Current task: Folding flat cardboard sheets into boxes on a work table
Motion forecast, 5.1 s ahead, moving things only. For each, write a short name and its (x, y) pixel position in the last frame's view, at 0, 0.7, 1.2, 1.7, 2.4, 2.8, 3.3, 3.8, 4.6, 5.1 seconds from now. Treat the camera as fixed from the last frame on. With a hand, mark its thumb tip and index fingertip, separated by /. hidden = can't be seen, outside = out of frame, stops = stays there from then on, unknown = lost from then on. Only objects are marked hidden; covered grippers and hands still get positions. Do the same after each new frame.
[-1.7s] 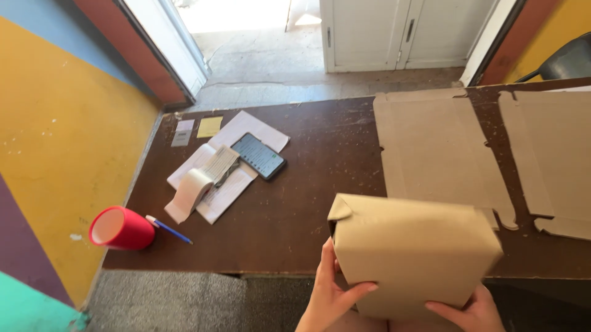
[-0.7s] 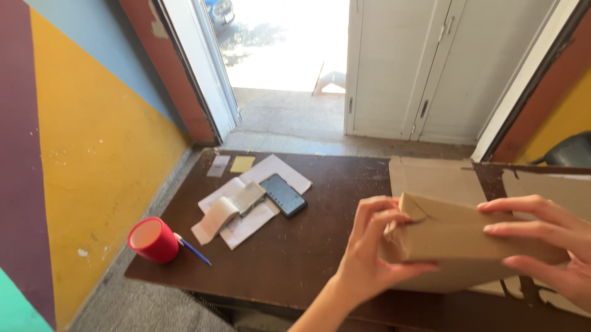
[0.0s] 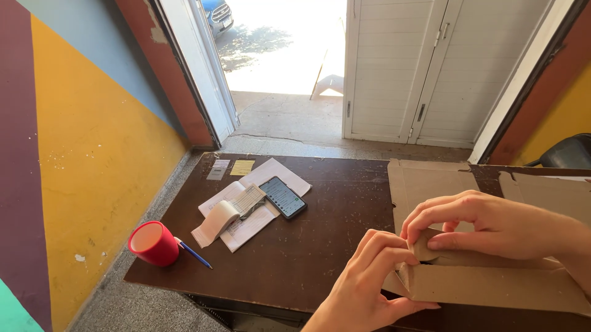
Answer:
closed cardboard box: (489, 277) (441, 246) (426, 220) (420, 215) outside outside hidden hidden hidden hidden
notched cardboard sheet / tray: (429, 182) (429, 182) (429, 182) (429, 182) (429, 182) (429, 182) (515, 194) (451, 195) (407, 223) (417, 232)
left hand: (436, 307)/(417, 261) (383, 241)/(370, 203) (400, 228)/(383, 199) (403, 251)/(392, 237) unknown
right hand: (427, 239)/(412, 257) (546, 256)/(509, 192) (455, 239)/(471, 221) (464, 298)/(492, 274) outside outside (494, 282)/(505, 268) (482, 293)/(489, 277) outside/(455, 311) outside/(450, 314)

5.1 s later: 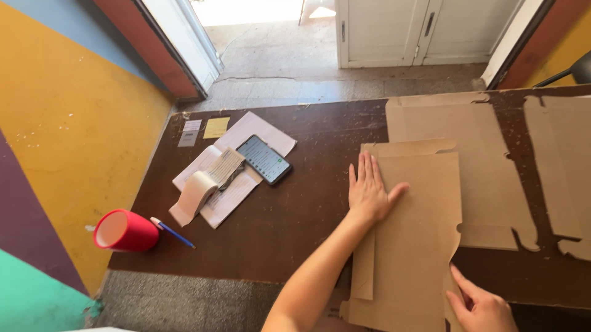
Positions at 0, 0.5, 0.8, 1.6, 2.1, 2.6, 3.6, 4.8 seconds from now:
notched cardboard sheet / tray: (408, 235) (415, 243) (404, 249) (385, 236) (381, 235) (375, 242) (397, 237) (390, 204)
left hand: (407, 186)/(372, 156) (404, 191)/(387, 160) (368, 226)/(366, 199) (375, 227)/(369, 202) (375, 226)/(367, 202) (374, 227)/(369, 204) (363, 306)/(356, 284) (339, 259)/(344, 263)
right hand: (451, 296)/(453, 264) (452, 294)/(459, 274) (442, 290)/(458, 248) (405, 231)/(430, 199) (379, 173)/(394, 150) (387, 291)/(392, 252) outside/(440, 293) (430, 267)/(431, 274)

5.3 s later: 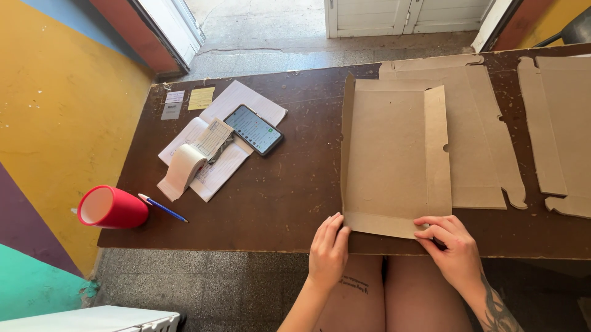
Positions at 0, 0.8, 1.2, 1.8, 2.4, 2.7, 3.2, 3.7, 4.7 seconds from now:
notched cardboard sheet / tray: (392, 157) (391, 158) (385, 155) (384, 157) (407, 210) (388, 196) (405, 181) (400, 173) (403, 189)
left hand: (342, 231)/(347, 227) (378, 239)/(370, 227) (383, 226)/(394, 224) (384, 232)/(395, 225) (329, 253)/(336, 260) (272, 223)/(285, 216) (390, 274)/(394, 237) (371, 250)/(365, 251) (417, 276)/(431, 264)
right hand: (418, 235)/(420, 242) (416, 235)/(417, 239) (433, 245)/(432, 226) (433, 217)/(440, 219) (469, 233)/(463, 226) (444, 232)/(437, 228) (388, 279)/(384, 253) (443, 248)/(442, 247) (452, 281)/(451, 271)

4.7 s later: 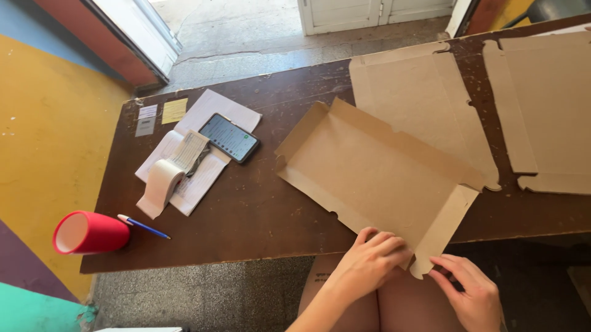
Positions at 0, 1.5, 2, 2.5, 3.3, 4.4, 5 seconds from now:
notched cardboard sheet / tray: (377, 183) (370, 178) (370, 167) (367, 171) (351, 166) (336, 193) (338, 196)
left hand: (397, 268)/(409, 255) (354, 222)/(362, 219) (382, 264)/(384, 243) (379, 244)/(365, 250) (359, 239)/(360, 229) (393, 226)/(381, 236) (378, 233)/(376, 229)
right hand: (431, 269)/(430, 260) (448, 228)/(448, 223) (408, 234)/(403, 202) (407, 259)/(408, 254) (400, 236)/(401, 233) (435, 238)/(434, 237) (424, 229)/(423, 223)

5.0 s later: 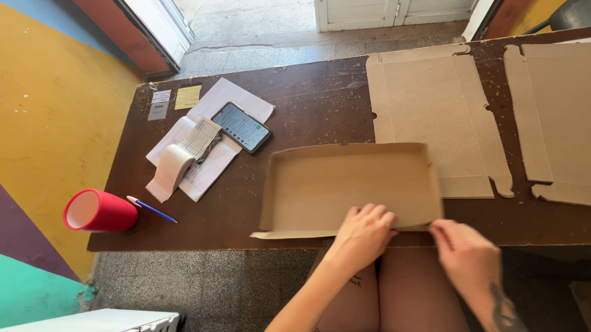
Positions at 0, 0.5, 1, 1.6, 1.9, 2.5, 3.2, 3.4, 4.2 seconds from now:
notched cardboard sheet / tray: (351, 191) (388, 162) (386, 161) (385, 157) (385, 157) (399, 156) (406, 141) (413, 139) (550, 142)
flat cardboard sheet with tabs: (556, 120) (556, 120) (556, 120) (556, 120) (556, 120) (556, 120) (556, 120) outside outside
left hand: (389, 230)/(388, 226) (358, 241)/(364, 244) (397, 238)/(386, 242) (376, 232)/(398, 230) (374, 233)/(396, 230) (367, 238)/(377, 235) (369, 221)/(387, 218) (375, 218)/(392, 217) (522, 232)/(518, 234)
right hand: (436, 229)/(435, 224) (450, 206)/(448, 170) (425, 254)/(424, 242) (404, 237)/(405, 234) (406, 238)/(408, 238) (521, 217)/(518, 212) (523, 154)/(557, 146) (538, 151)/(546, 169) (563, 203)/(564, 176)

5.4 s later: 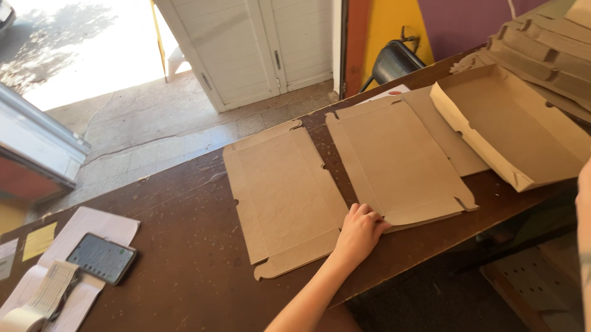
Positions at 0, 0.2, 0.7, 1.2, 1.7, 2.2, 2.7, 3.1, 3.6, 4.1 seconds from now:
flat cardboard sheet with tabs: (399, 161) (399, 157) (278, 253) (235, 263) (224, 258) (194, 282) (206, 277) (211, 271) (179, 307) (217, 322)
left hand: (390, 223)/(381, 223) (380, 220)/(389, 214) outside outside outside/(205, 331) outside outside outside outside outside

